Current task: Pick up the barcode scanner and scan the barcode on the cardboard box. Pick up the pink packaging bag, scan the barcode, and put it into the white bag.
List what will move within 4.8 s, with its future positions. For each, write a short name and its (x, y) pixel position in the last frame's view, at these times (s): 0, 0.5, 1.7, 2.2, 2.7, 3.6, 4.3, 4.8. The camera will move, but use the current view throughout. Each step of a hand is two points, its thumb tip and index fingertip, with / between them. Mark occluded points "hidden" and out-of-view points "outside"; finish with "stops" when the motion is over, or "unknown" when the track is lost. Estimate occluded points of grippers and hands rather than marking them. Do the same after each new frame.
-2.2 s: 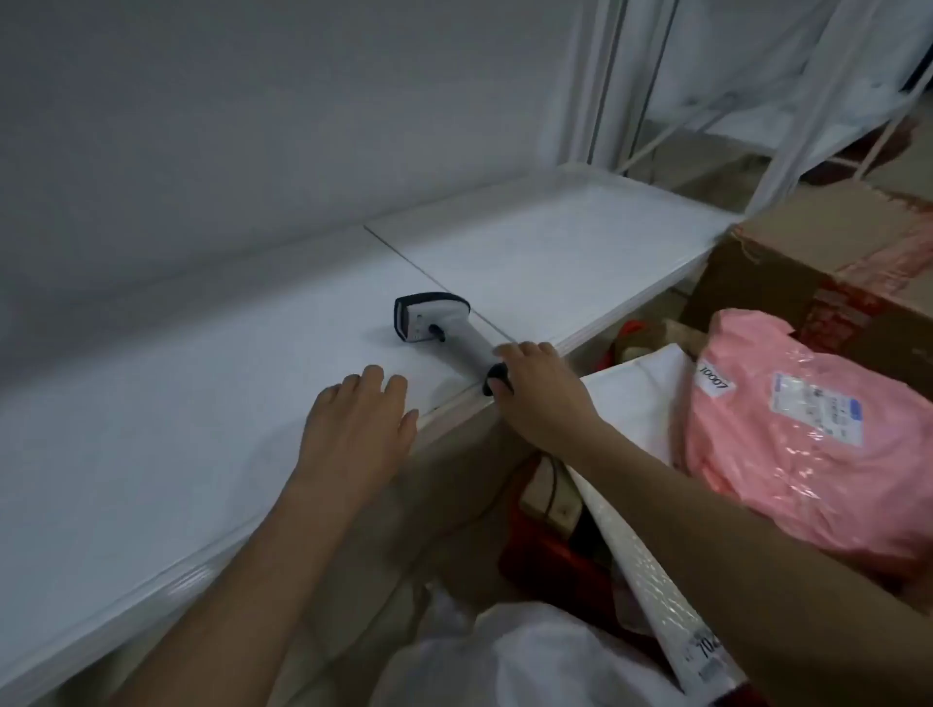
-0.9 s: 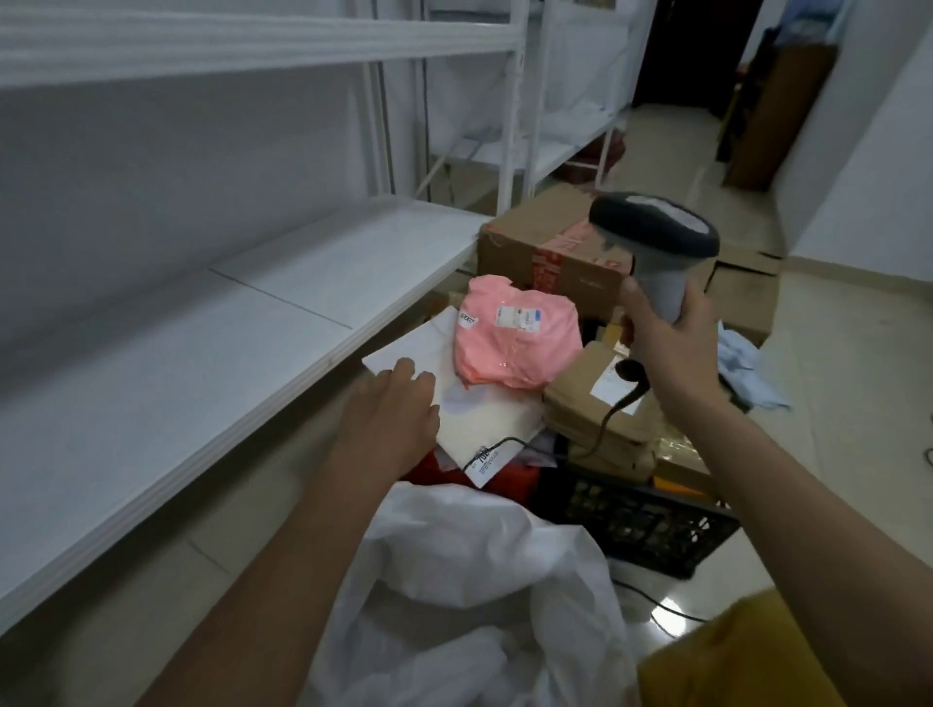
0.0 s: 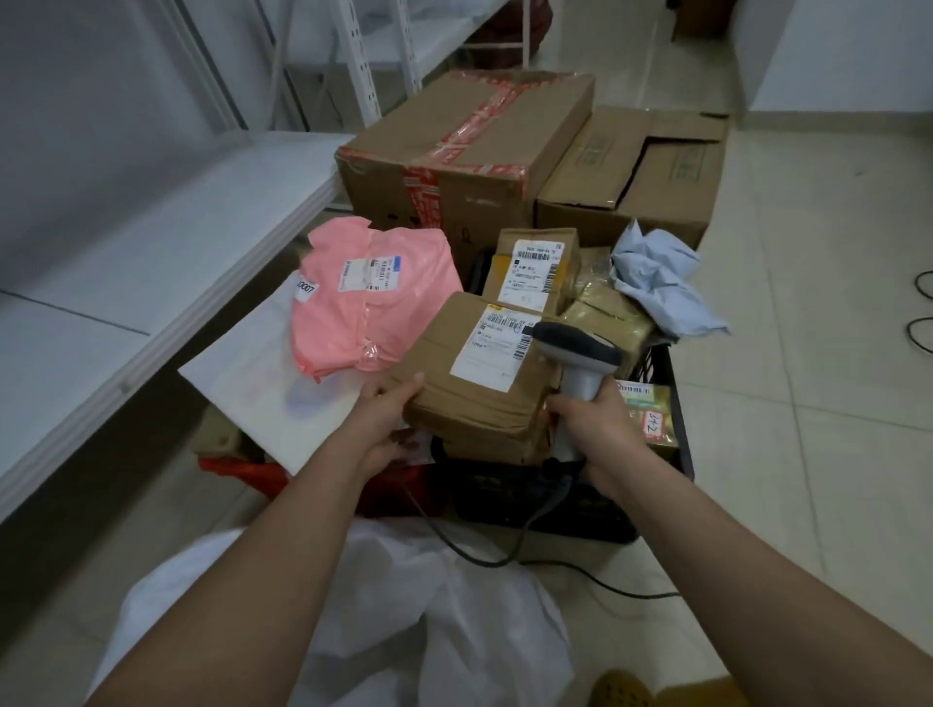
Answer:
grey handheld barcode scanner: (580, 367) (504, 339) (298, 474) (343, 468) (435, 449) (440, 366) (437, 382) (335, 477)
small cardboard box with white label: (474, 364) (342, 424) (206, 524) (221, 515) outside outside stops
pink packaging bag: (372, 296) (372, 296) (372, 296) (372, 296) (372, 296) (377, 295) (310, 396) (219, 512)
left hand: (429, 377)/(414, 385) (268, 466)/(280, 466) (197, 629)/(160, 598) (204, 630)/(171, 602) outside (307, 338)/(275, 357) (291, 430)/(297, 421) (136, 587)/(165, 545)
right hand: (554, 403)/(571, 377) (468, 391)/(486, 339) (288, 511)/(290, 488) (335, 502)/(327, 490) (415, 448)/(427, 468) (425, 369)/(425, 383) (422, 387)/(421, 405) (291, 516)/(315, 486)

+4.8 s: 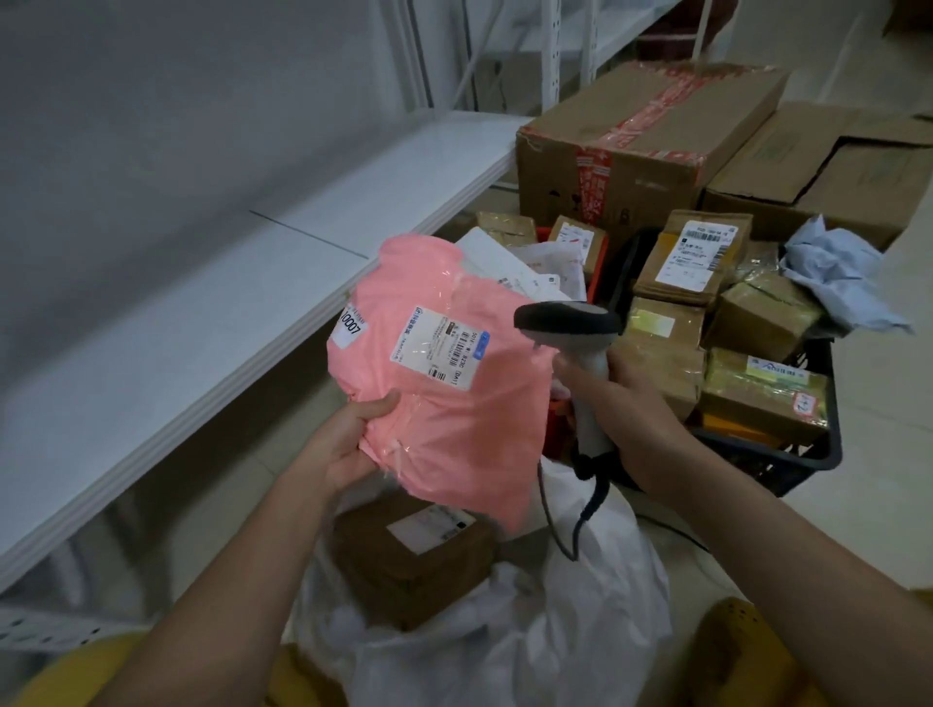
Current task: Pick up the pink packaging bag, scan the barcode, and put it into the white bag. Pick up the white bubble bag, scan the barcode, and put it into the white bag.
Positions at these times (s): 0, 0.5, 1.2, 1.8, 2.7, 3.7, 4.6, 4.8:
grey handheld barcode scanner: (579, 340) (626, 285) (607, 279) (561, 323) (613, 338) (605, 306) (606, 273) (578, 305)
pink packaging bag: (445, 376) (495, 357) (452, 382) (434, 366) (420, 497) (476, 544) stops
white bubble mailer: (503, 265) (503, 265) (503, 265) (503, 265) (503, 265) (488, 309) (455, 294) (432, 365)
left hand: (408, 400)/(414, 386) (415, 376)/(308, 329) (394, 397)/(382, 392) (398, 389)/(384, 386) (340, 471)/(342, 457) (483, 381)/(477, 382) (374, 327)/(369, 318) (356, 349)/(358, 325)
right hand: (549, 357)/(556, 348) (590, 330)/(631, 268) (586, 302)/(596, 278) (568, 333)/(557, 334) (594, 341)/(595, 363) (585, 309)/(586, 326) (599, 273)/(590, 292) (587, 321)/(572, 329)

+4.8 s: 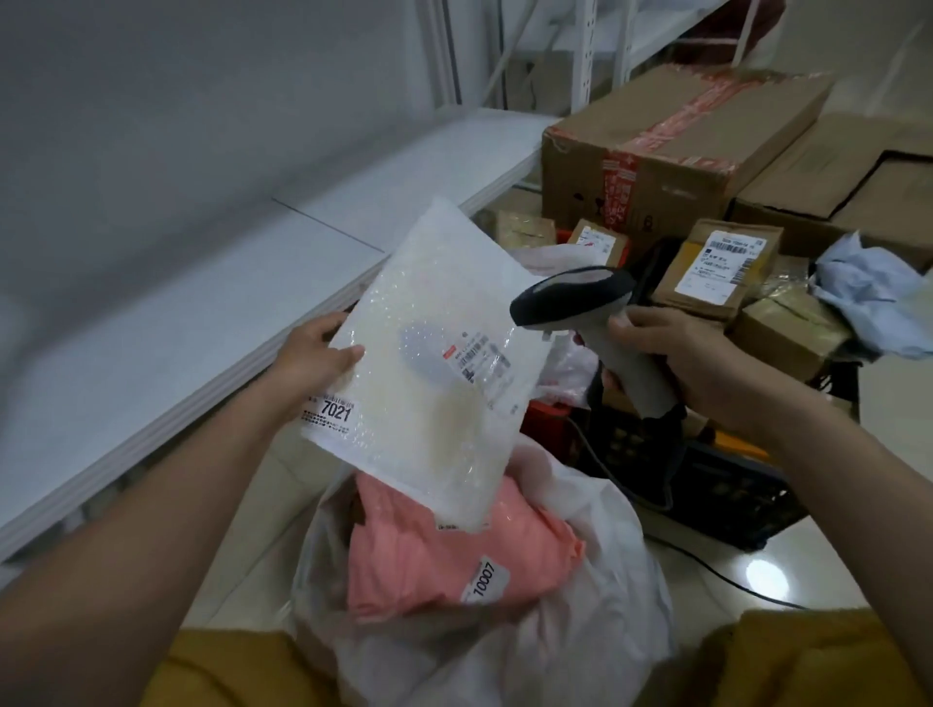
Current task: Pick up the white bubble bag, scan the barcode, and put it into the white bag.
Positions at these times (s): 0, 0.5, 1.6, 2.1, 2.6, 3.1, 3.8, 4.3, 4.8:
grey handheld barcode scanner: (588, 312) (628, 306) (583, 331) (523, 381) (536, 368) (538, 360) (641, 355) (619, 403) (618, 377)
white bubble mailer: (434, 364) (459, 434) (411, 417) (394, 418) (391, 407) (392, 401) (401, 505) (399, 617) (459, 547)
left hand: (362, 342)/(365, 318) (374, 387)/(393, 359) (307, 408)/(297, 390) (310, 413)/(297, 398) (311, 412)/(301, 397) (310, 410)/(299, 394) (291, 452)/(291, 435) (313, 489)/(315, 481) (420, 508)/(397, 453)
right hand: (595, 329)/(579, 336) (592, 346)/(610, 327) (569, 348)/(569, 348) (523, 389)/(515, 404) (541, 374)/(525, 392) (545, 370)/(526, 381) (627, 385)/(631, 385) (632, 455)/(630, 403) (617, 426)/(623, 379)

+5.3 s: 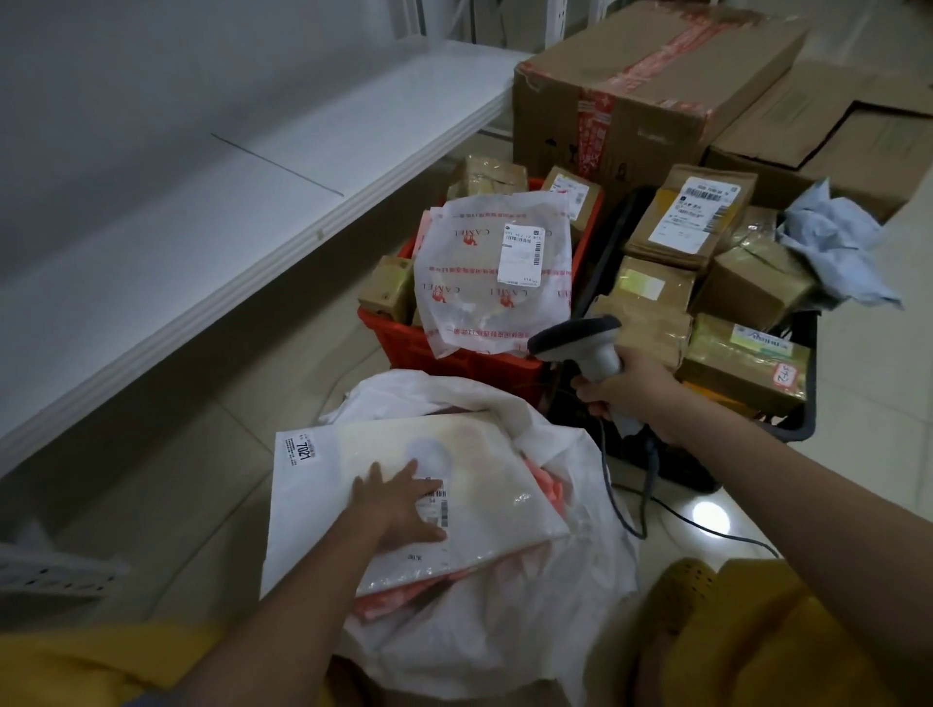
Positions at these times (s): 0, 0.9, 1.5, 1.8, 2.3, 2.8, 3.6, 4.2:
grey handheld barcode scanner: (588, 350) (577, 445) (559, 436) (533, 434) (405, 515) (455, 431) (481, 405) (475, 451)
white bubble mailer: (411, 496) (421, 485) (424, 506) (420, 533) (246, 550) (229, 511) (307, 446) (315, 508)
large white sack: (488, 583) (488, 583) (488, 583) (488, 583) (488, 583) (357, 626) (402, 577) (332, 648)
left hand: (446, 532)/(443, 477) (479, 549)/(501, 510) (469, 508)/(456, 472) (300, 503)/(293, 485) (315, 489)/(315, 484) (292, 473)/(293, 477) (303, 518)/(314, 520) (238, 487)/(265, 453)
right hand: (582, 394)/(583, 369) (573, 495)/(574, 441) (569, 487)/(565, 434) (544, 482)/(543, 436) (424, 566)/(397, 524) (452, 489)/(444, 437) (478, 460)/(470, 416) (488, 506)/(473, 458)

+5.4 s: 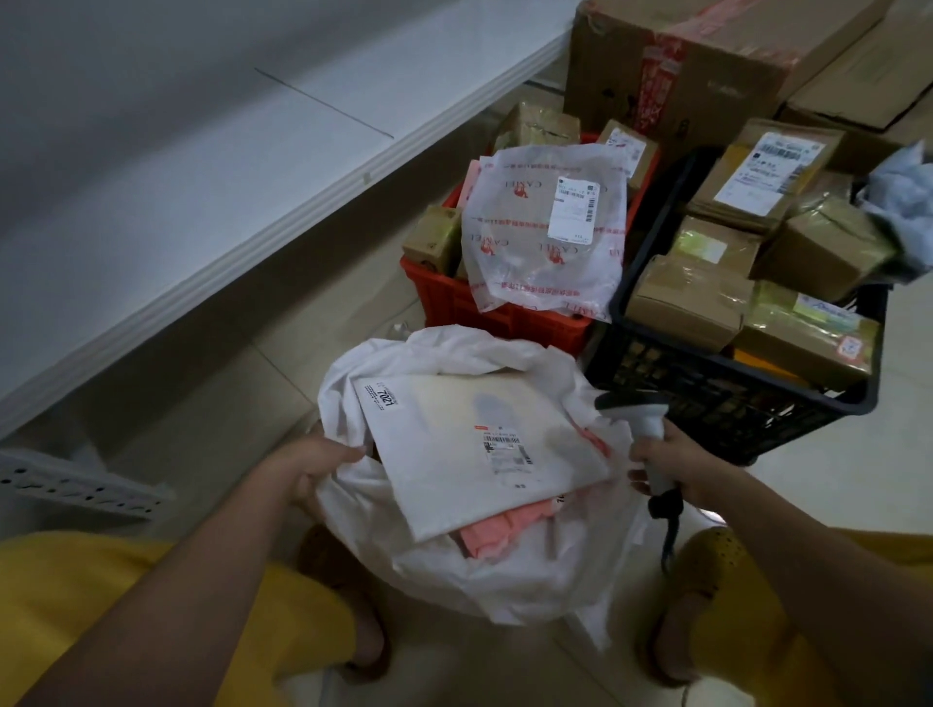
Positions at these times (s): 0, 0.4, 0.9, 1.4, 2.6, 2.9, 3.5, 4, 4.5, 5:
grey handheld barcode scanner: (640, 417) (647, 405) (737, 319) (722, 351) (686, 331) (688, 370) (687, 373) (667, 371) (687, 344) (711, 344)
large white sack: (488, 532) (471, 524) (507, 478) (506, 494) (498, 494) (502, 528) (485, 520) (486, 518) (495, 509) (507, 521)
left hand: (369, 455)/(350, 446) (331, 433)/(320, 424) (303, 362)/(301, 371) (305, 383)/(301, 382) (313, 365)/(309, 370) (307, 452)/(312, 442) (236, 422)/(227, 395) (293, 429)/(294, 425) (259, 363)/(266, 377) (298, 383)/(300, 385)
right hand: (628, 455)/(630, 425) (624, 436)/(634, 406) (691, 370)/(701, 344) (685, 401)/(702, 361) (659, 375)/(657, 355) (663, 413)/(664, 378) (665, 416)/(671, 380) (651, 416)/(656, 380) (667, 396)/(678, 354) (690, 393)/(699, 353)

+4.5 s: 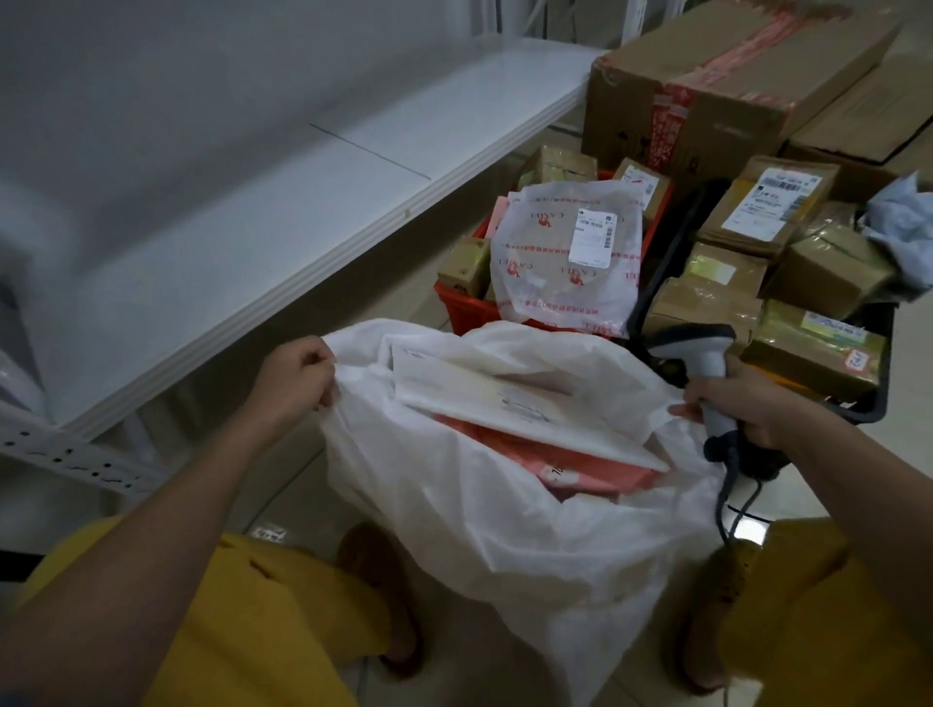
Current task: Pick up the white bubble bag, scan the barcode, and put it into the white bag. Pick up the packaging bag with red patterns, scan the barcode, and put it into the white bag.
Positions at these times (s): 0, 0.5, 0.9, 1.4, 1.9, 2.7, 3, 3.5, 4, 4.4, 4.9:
grey handheld barcode scanner: (698, 353) (718, 351) (767, 304) (722, 360) (671, 360) (718, 318) (699, 300) (689, 293) (699, 267) (690, 263) (729, 227)
large white sack: (525, 503) (541, 516) (555, 501) (549, 530) (542, 506) (533, 470) (562, 432) (593, 405) (578, 401) stops
white packaging bag with red patterns: (566, 255) (566, 255) (566, 255) (566, 255) (566, 255) (566, 255) (566, 255) (570, 247) (558, 267) (563, 271) (575, 211)
left hand: (326, 365)/(332, 377) (358, 382)/(361, 383) (370, 351)/(377, 354) (381, 417)/(358, 385) (331, 342)/(327, 348) (437, 382)/(426, 354) (512, 284)/(503, 281) (525, 268)/(520, 266) (510, 272)/(484, 256) (516, 275)/(509, 259) (520, 225)/(514, 215)
right hand: (681, 399)/(690, 363) (701, 394)/(709, 360) (730, 352)/(751, 321) (721, 406)/(714, 386) (668, 394)/(667, 377) (699, 357)/(711, 330) (688, 342)/(688, 315) (675, 331)/(674, 306) (681, 309)/(683, 282) (672, 305)/(675, 279) (700, 262)/(704, 252)

